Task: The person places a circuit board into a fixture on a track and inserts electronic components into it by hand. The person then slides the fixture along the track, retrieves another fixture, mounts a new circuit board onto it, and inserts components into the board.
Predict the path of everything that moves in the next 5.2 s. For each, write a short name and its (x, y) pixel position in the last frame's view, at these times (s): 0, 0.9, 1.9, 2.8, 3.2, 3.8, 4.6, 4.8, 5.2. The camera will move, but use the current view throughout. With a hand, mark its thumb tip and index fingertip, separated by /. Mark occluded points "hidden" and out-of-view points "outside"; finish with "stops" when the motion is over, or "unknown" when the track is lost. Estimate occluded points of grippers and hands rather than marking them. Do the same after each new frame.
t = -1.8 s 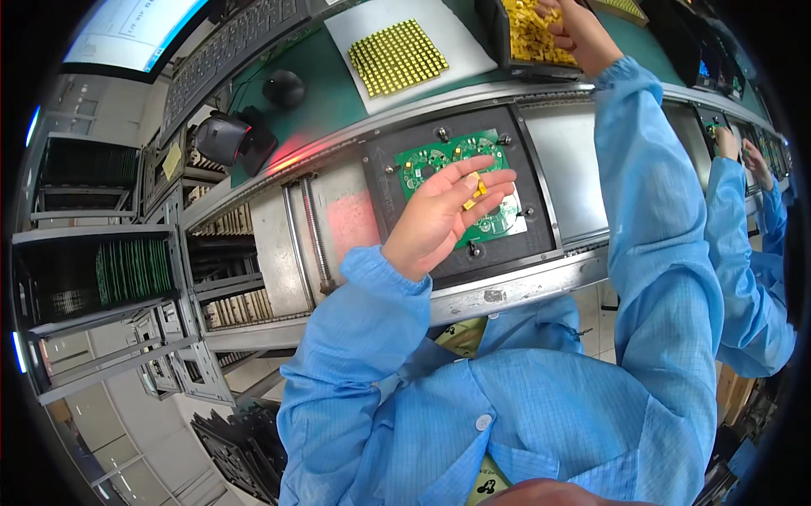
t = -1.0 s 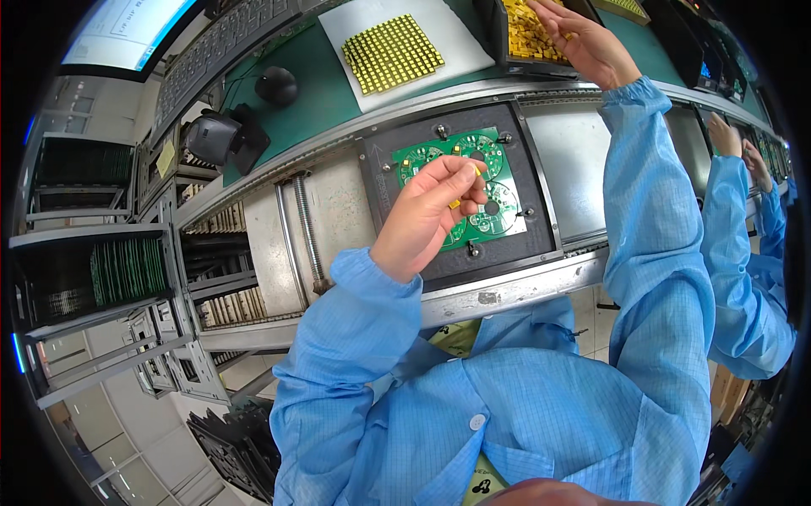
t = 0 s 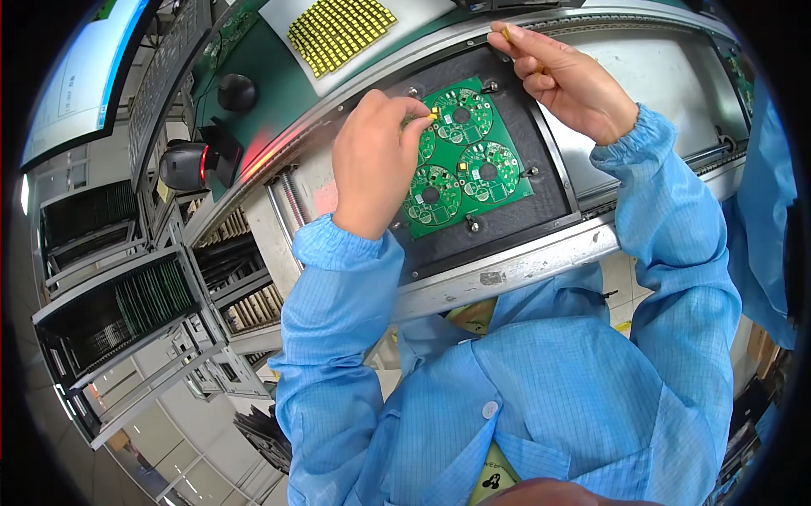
handful of yellow box capacitors: (431, 118) (444, 112) (449, 113) (452, 113) (440, 118) (422, 124) (456, 139) (472, 158) (486, 160)
handful of yellow box capacitors: (507, 34) (491, 46) (481, 65) (471, 81) (461, 86) (462, 98) (563, 70) (550, 62) (557, 80)
left hand: (425, 124)/(417, 117) (442, 118)/(435, 113) (443, 121)/(436, 117) (445, 118)/(441, 116) (444, 127)/(444, 127) (420, 134)/(410, 125) (450, 143)/(456, 131) (477, 164)/(481, 147) (484, 165)/(485, 156)
right hand: (519, 31)/(494, 31) (509, 45)/(483, 36) (486, 69)/(474, 64) (475, 88)/(473, 80) (476, 89)/(468, 79) (472, 96)/(462, 85) (550, 43)/(526, 33) (557, 56)/(534, 51) (540, 48)/(514, 50)

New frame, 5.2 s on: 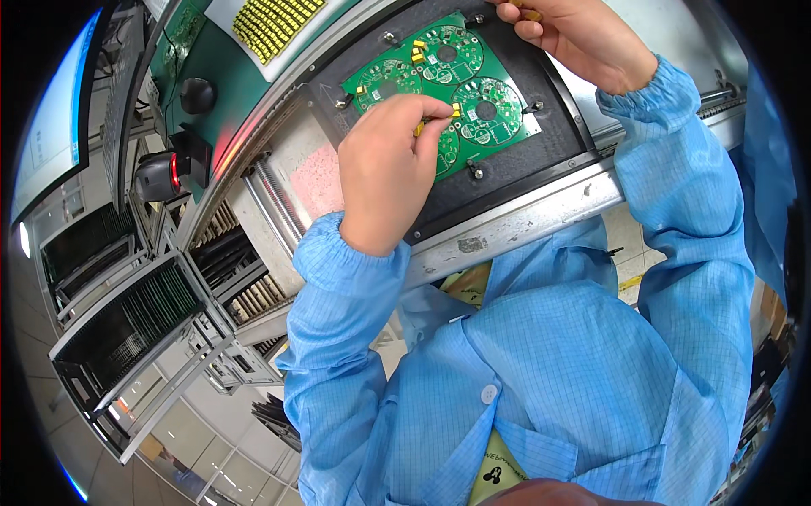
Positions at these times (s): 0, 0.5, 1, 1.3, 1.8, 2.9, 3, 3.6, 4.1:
handful of yellow box capacitors: (444, 119) (462, 111) (416, 105) (389, 103) (346, 102) (307, 117) (306, 118) (328, 111) (340, 114)
handful of yellow box capacitors: (525, 11) (471, 27) (461, 96) (459, 97) (496, 15) (438, 30) (427, 37) (363, 72) (371, 74)
left hand: (441, 125)/(440, 114) (450, 123)/(456, 109) (360, 103)/(370, 83) (347, 102)/(356, 79) (336, 112)/(333, 104) (348, 109)/(339, 88) (345, 110)/(334, 86) (332, 121)/(325, 100) (340, 121)/(339, 107)
right hand: outside (476, 32)/(455, 20) (474, 97)/(459, 84) (475, 96)/(458, 84) (493, 6)/outside (426, 34)/(415, 30) (419, 41)/(410, 35) (372, 73)/(364, 63) (383, 74)/(377, 66)

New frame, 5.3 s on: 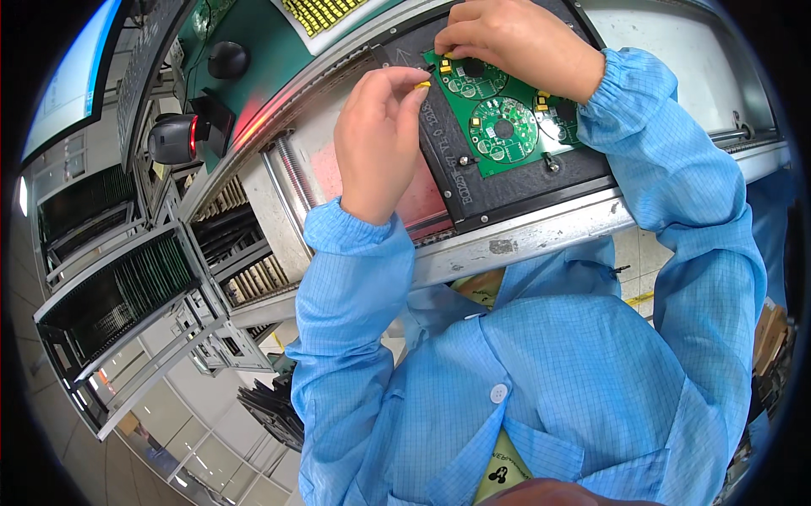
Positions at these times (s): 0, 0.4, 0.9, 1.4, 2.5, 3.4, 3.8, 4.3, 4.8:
black fixture tray: (528, 101) (528, 101) (528, 101) (528, 101) (528, 101) (646, 64) hidden hidden hidden
green circuit board: (522, 94) (522, 94) (522, 94) (522, 94) (522, 94) (646, 61) hidden hidden hidden
black fixture tray: hidden hidden hidden hidden hidden hidden hidden (227, 440) (281, 501)
handful of yellow box capacitors: (423, 85) (456, 108) (491, 122) (500, 118) (499, 116) (499, 116) hidden hidden hidden
handful of yellow box capacitors: (447, 56) hidden hidden hidden (502, 100) (640, 70) hidden hidden hidden
left hand: (420, 95)/(416, 84) (451, 111)/(449, 98) (481, 133)/(479, 124) (484, 130)/(493, 123) (452, 108)/(452, 93) (466, 89)/(440, 32) (466, 124)/(443, 56) (375, 363)/(356, 364) (292, 474)/(271, 478)
right hand: (470, 62)/(462, 52) (488, 34)/(464, 19) (527, 7)/(501, 0) (523, 12)/(504, 11) (521, 101)/(508, 87) (570, 177)/(576, 144) (677, 104)/(693, 71) (704, 376)/(721, 359) (596, 304)/(597, 262)

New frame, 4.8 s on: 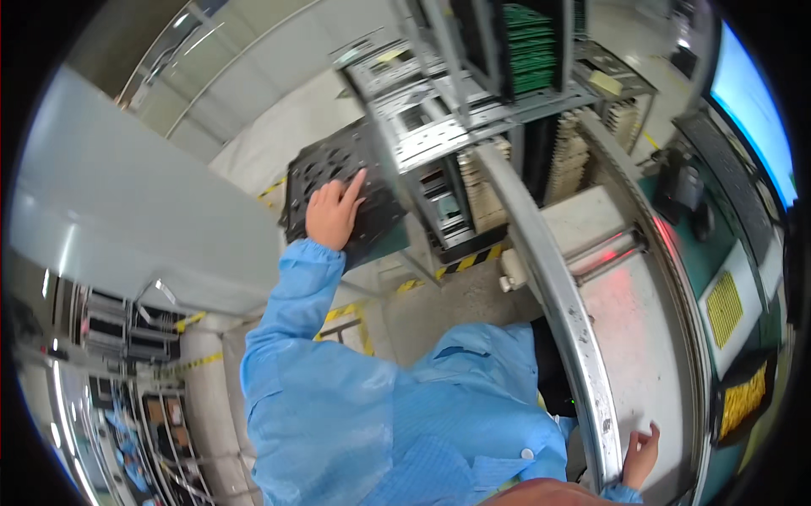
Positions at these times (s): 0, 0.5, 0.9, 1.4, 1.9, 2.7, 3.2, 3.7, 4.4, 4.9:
black fixture tray: (336, 181) (639, 260) (655, 287) (637, 296) (638, 308) (629, 319) stops
green circuit board: hidden hidden hidden hidden (529, 21) (704, 230) (706, 214) (688, 197) (692, 263) (692, 213)
left hand: (363, 199)/(366, 169) (620, 303)/(654, 312) (648, 277)/(664, 246) (616, 176)/(617, 162) (519, 24)/(524, 21) (676, 216)/(682, 219) (677, 202)/(686, 206) (660, 190)/(668, 194) (671, 217)/(678, 220) (666, 181)/(669, 181)
right hand: (630, 440)/(648, 428) (672, 332)/(670, 313) (673, 335)/(680, 322) (669, 345)/(675, 334) (684, 343)/(679, 335) (694, 345)/(691, 340) (694, 345)/(693, 342) unknown

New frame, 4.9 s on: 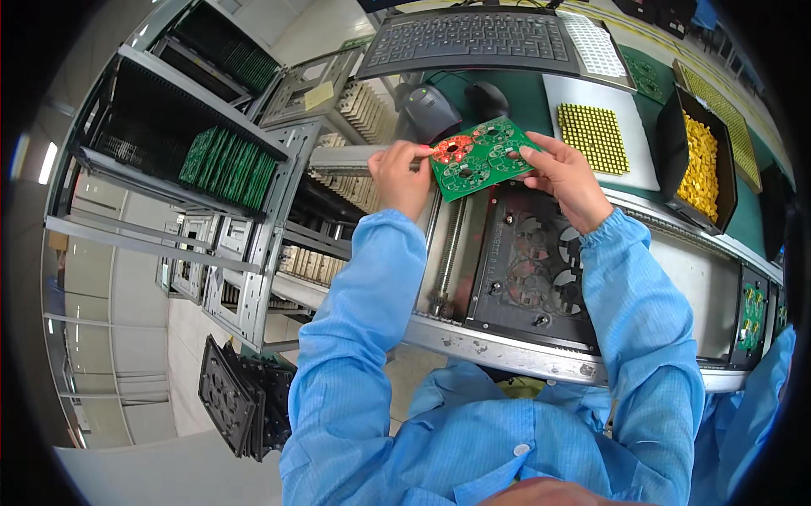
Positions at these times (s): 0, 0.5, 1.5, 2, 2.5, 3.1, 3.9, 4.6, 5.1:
green circuit board: (483, 158) (511, 180) (520, 186) (569, 256) (555, 265) (553, 263) (560, 264) stops
left hand: (426, 158)/(427, 155) (451, 213)/(459, 213) (454, 227)/(454, 224) (509, 259)/(519, 260) (538, 273)/(556, 250) (556, 271)/(563, 248) (578, 276)/(591, 238) (582, 302)/(602, 256) (576, 308)/(594, 276)
right hand: (524, 148)/(522, 137) (542, 181)/(538, 175) (554, 194)/(546, 181) (581, 214)/(580, 207) (580, 219)/(588, 208) (632, 246)/(635, 224) (624, 257)/(631, 231) (626, 297)/(629, 257) (624, 303)/(627, 292)

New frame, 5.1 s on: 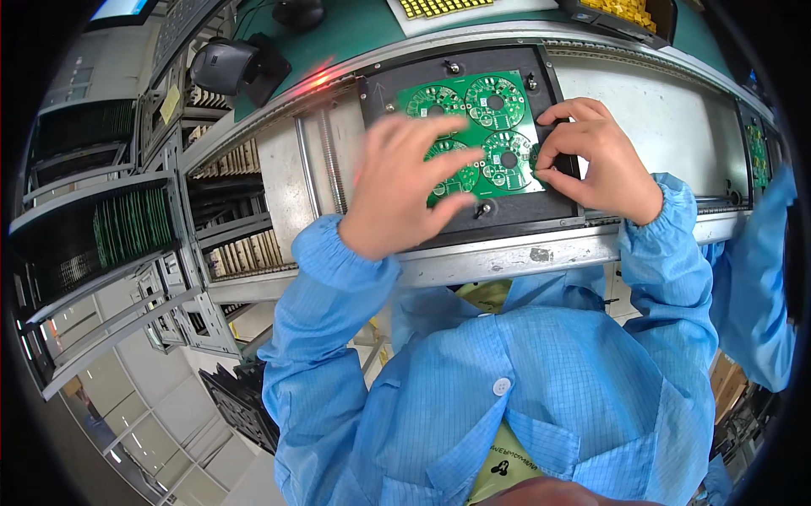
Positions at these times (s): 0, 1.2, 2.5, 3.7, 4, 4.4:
small yellow cylindrical capacitors: hidden hidden (432, 8) (490, 85) stops
small yellow cylindrical capacitors: hidden hidden outside (597, 62) (568, 88) (498, 149)
left hand: (471, 209)/(479, 155) (420, 198)/(427, 154) (448, 6)/(449, 4) (505, 76)/(515, 77) (494, 82)/(505, 77) (427, 124)/(437, 121)
right hand: (551, 175)/(549, 158) (484, 92)/(473, 81) outside (609, 60)/(588, 64) (571, 96)/(561, 91) (507, 155)/(505, 146)

